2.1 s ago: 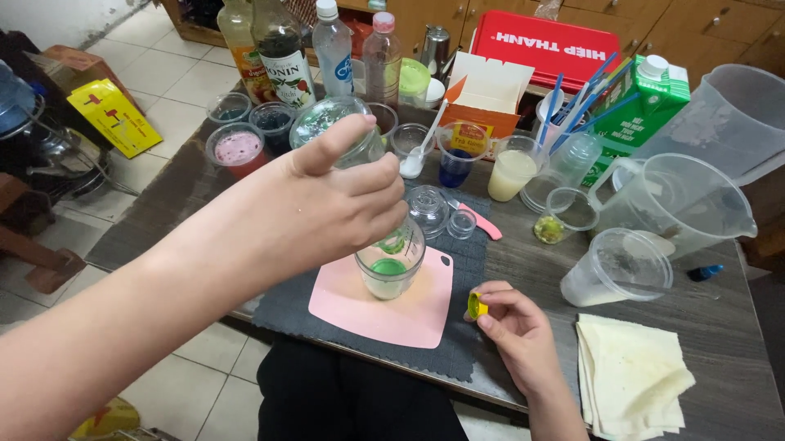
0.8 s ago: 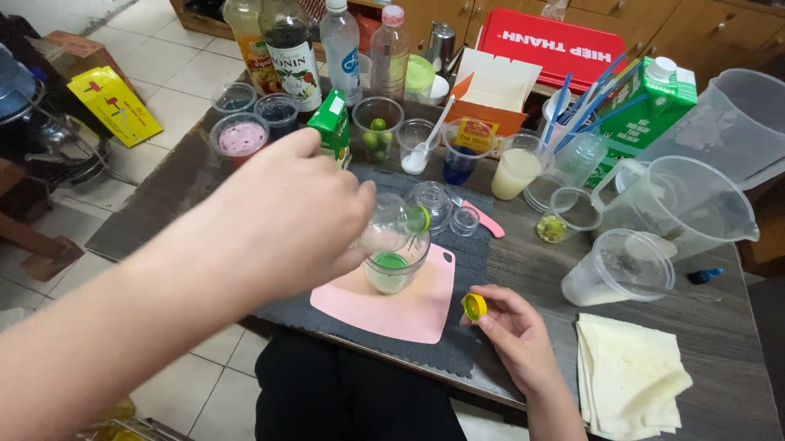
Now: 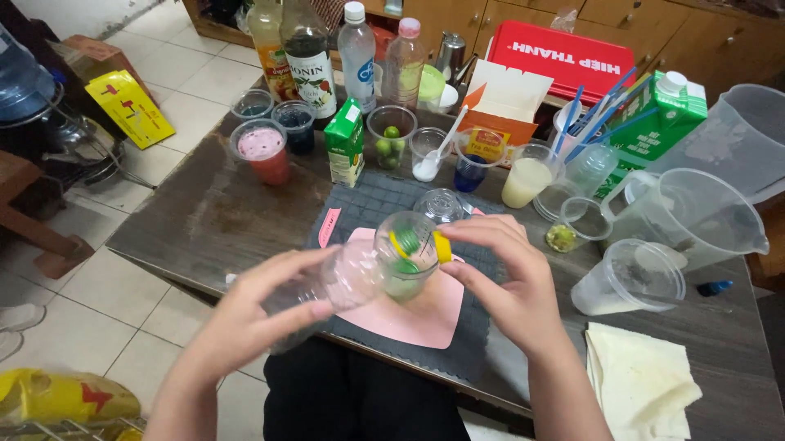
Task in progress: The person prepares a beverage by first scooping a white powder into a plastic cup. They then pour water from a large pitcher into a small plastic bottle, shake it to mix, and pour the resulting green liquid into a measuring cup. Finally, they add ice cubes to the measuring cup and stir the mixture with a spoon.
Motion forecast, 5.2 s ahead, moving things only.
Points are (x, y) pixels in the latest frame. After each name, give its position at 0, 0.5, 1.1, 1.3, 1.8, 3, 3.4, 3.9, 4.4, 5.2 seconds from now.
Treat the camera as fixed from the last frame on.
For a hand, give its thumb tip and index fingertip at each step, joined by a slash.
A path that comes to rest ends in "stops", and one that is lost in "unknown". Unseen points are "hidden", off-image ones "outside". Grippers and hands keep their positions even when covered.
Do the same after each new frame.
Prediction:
clear plastic bottle: (331, 281) (350, 304) (377, 323) (375, 344) (397, 387) (420, 391) (418, 372) (414, 387) (407, 411) (407, 380)
yellow bottle cap: (442, 246) (439, 272) (463, 298) (461, 301) (480, 337) (484, 359) (480, 350) (479, 353) (479, 370) (474, 358)
left hand: (328, 307)/(339, 250) (342, 332)/(355, 275) (368, 355)/(380, 294) (365, 353)/(389, 313) (391, 416)/(416, 365) (422, 430)/(425, 374) (406, 398)/(408, 341) (417, 428)/(419, 361) (388, 404)/(425, 417) (413, 411)/(409, 344)
right hand: (443, 266)/(443, 239) (447, 288)/(440, 262) (497, 268)/(481, 299) (473, 327)/(459, 283) (481, 351)/(473, 333) (483, 336)/(502, 367) (483, 323)/(499, 360) (488, 336)/(487, 363) (486, 367)/(480, 377) (479, 337)/(497, 371)

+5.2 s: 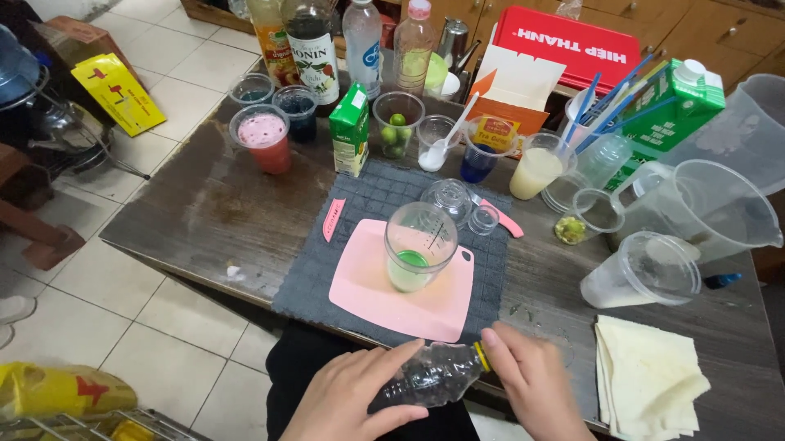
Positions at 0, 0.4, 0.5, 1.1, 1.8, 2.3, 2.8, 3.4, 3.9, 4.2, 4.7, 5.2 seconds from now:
clear plastic bottle: (417, 379) (414, 393) (417, 401) (405, 415) (420, 416) (402, 391) (413, 414) (401, 418) (550, 291) (507, 28) (451, 73) (445, 82)
yellow bottle cap: (483, 355) (482, 359) (484, 364) (475, 368) (464, 373) (452, 352) (457, 375) (457, 398) (688, 234) (579, 127) (473, 22) (458, 38)
left hand: (424, 411)/(419, 342) (414, 423)/(429, 364) (412, 423)/(431, 378) (395, 399)/(423, 411) outside/(442, 435) (409, 440)/(421, 382) outside/(429, 406) outside/(394, 415) (348, 410)/(371, 341) (317, 287)/(301, 258) (335, 287)/(330, 281) (329, 286)/(332, 287)
right hand: (489, 334)/(507, 368) (489, 342)/(494, 365) (491, 347)/(491, 369) (483, 362)/(473, 370) (465, 351)/(471, 375) (467, 367)/(459, 369) (459, 372)/(467, 384) (454, 413)/(441, 379) (693, 250)/(667, 210) outside (466, 22)/(471, 22) (452, 44)/(457, 25)

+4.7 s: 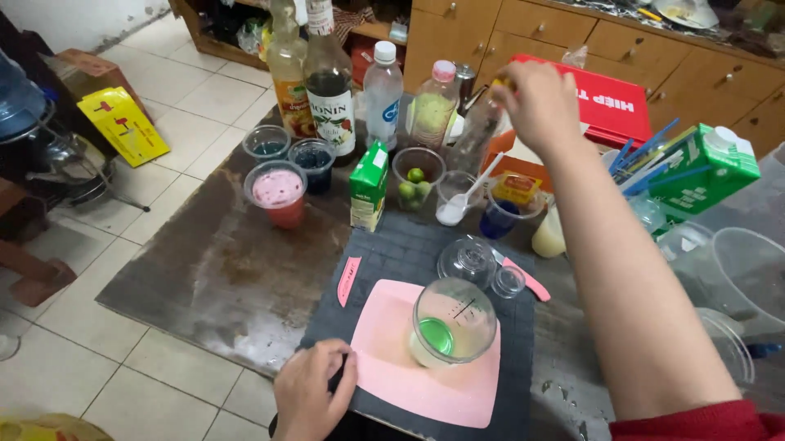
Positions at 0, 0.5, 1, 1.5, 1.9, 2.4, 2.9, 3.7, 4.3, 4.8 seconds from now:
yellow bottle cap: (500, 86) (485, 100) stops
clear measuring cup with green liquid: (450, 323) (450, 323) (450, 323) (450, 323) (443, 330) (468, 371) (472, 342) stops
clear plastic cup of ice: (726, 349) (726, 349) (726, 349) (726, 349) (726, 349) (726, 349) (697, 382) outside outside outside
metal spoon: hidden hidden hidden hidden hidden (753, 390) (711, 396) outside outside outside
left hand: (351, 359)/(346, 352) (346, 359)/(350, 361) (354, 360)/(344, 356) (455, 400)/(398, 299) (464, 379)/(422, 307) (475, 405)/(440, 324) (487, 401)/(428, 306) outside outside outside
right hand: (494, 86)/(497, 85) (479, 107)/(483, 87) (520, 162)/(535, 111) outside outside (703, 399)/outside (642, 402)/(735, 358) outside/(524, 437) outside outside

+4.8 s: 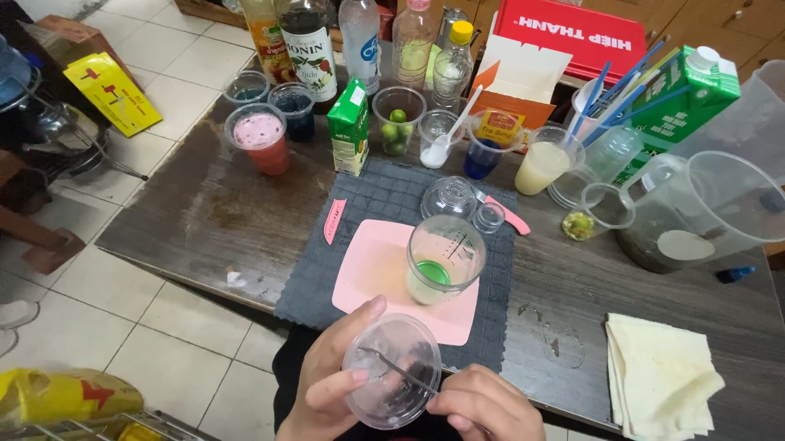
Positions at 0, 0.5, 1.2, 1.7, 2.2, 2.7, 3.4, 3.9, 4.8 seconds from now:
clear plastic cup of ice: (390, 370) (395, 362) (401, 360) (396, 337) (389, 325) (386, 352) (380, 369) (383, 371) (388, 357)
metal spoon: (402, 372) (423, 363) (435, 367) (455, 348) (503, 264) (423, 361) (408, 372) (394, 368) (442, 361)
left hand: (406, 365)/(357, 374) (405, 363)/(366, 366) (407, 362)/(379, 359) (420, 359)/(378, 323) (407, 358)/(372, 305) (403, 358)/(358, 347) (401, 362)/(345, 374) (392, 370)/(349, 372) (398, 365)/(358, 352)
right hand: (454, 416)/(430, 404) (466, 373)/(441, 383) (484, 360)/(453, 378) (513, 338)/(485, 350) (565, 309)/(543, 311) (483, 423)/(450, 393) (469, 417)/(438, 402) (426, 410)/(413, 396) (490, 342)/(467, 367)

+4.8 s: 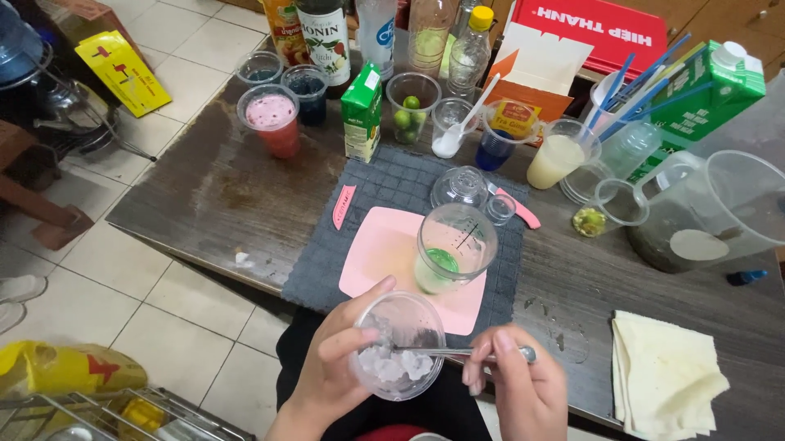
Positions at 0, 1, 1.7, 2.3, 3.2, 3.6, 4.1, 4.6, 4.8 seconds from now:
clear plastic cup of ice: (396, 345) (412, 374) (394, 322) (384, 326) (389, 327) (386, 313) (314, 291) (320, 292) (324, 294)
metal spoon: (451, 352) (429, 371) (482, 331) (468, 347) (447, 350) (519, 279) (466, 252) (446, 245) (446, 246)
left hand: (407, 353)/(369, 338) (421, 372)/(390, 365) (408, 356)/(378, 294) (410, 346)/(360, 314) (410, 348)/(369, 304) (411, 347)/(369, 279) (363, 323)/(282, 262) (365, 326)/(285, 263) (369, 329)/(292, 264)
right hand: (501, 334)/(476, 358) (492, 410)/(450, 393) (561, 322)/(529, 339) (587, 412)/(523, 383) (504, 341)/(472, 356) (584, 309)/(548, 302) (486, 254)/(487, 257) (451, 243)/(459, 249) (445, 247)/(457, 254)

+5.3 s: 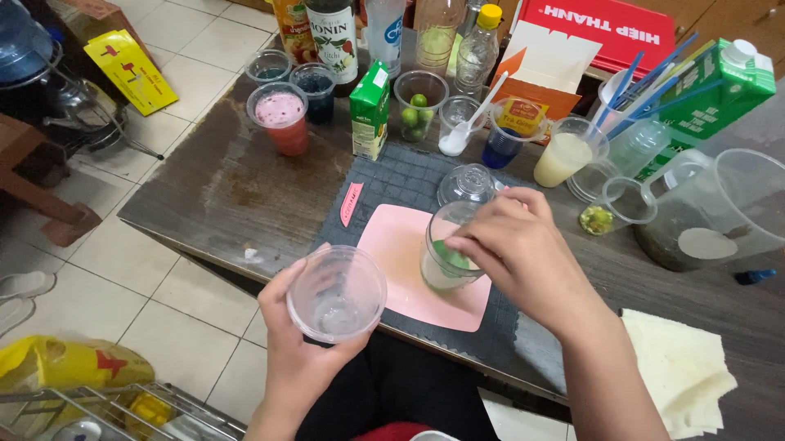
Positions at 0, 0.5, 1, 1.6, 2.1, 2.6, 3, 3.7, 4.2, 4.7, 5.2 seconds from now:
clear plastic cup of ice: (336, 295) (354, 327) (389, 354) (373, 348) (382, 327) (411, 314) (406, 314) (370, 308) (377, 315) (393, 329) (398, 372)
metal spoon: (454, 250) (485, 239) (394, 335) (396, 364) (436, 356) (517, 307) (527, 262) (451, 247) (452, 237) (498, 339) (427, 372)
left hand: (377, 329)/(304, 266) (387, 342)/(322, 285) (402, 350)/(359, 341) (400, 331)/(335, 346) (403, 335)/(353, 310) (439, 351)/(384, 273) (431, 351)/(380, 273) (407, 349)/(334, 272) (413, 351)/(346, 276) (420, 359)/(369, 286) (421, 356)/(364, 370)
right hand: (454, 242)/(457, 245) (525, 250)/(514, 253) (420, 380)/(411, 357) (462, 408)/(433, 392) (509, 360)/(473, 368) (601, 317)/(566, 323) (591, 312)/(560, 295) (444, 233)/(472, 250) (458, 223)/(475, 242) (605, 405)/(569, 372) (453, 386)/(440, 359)

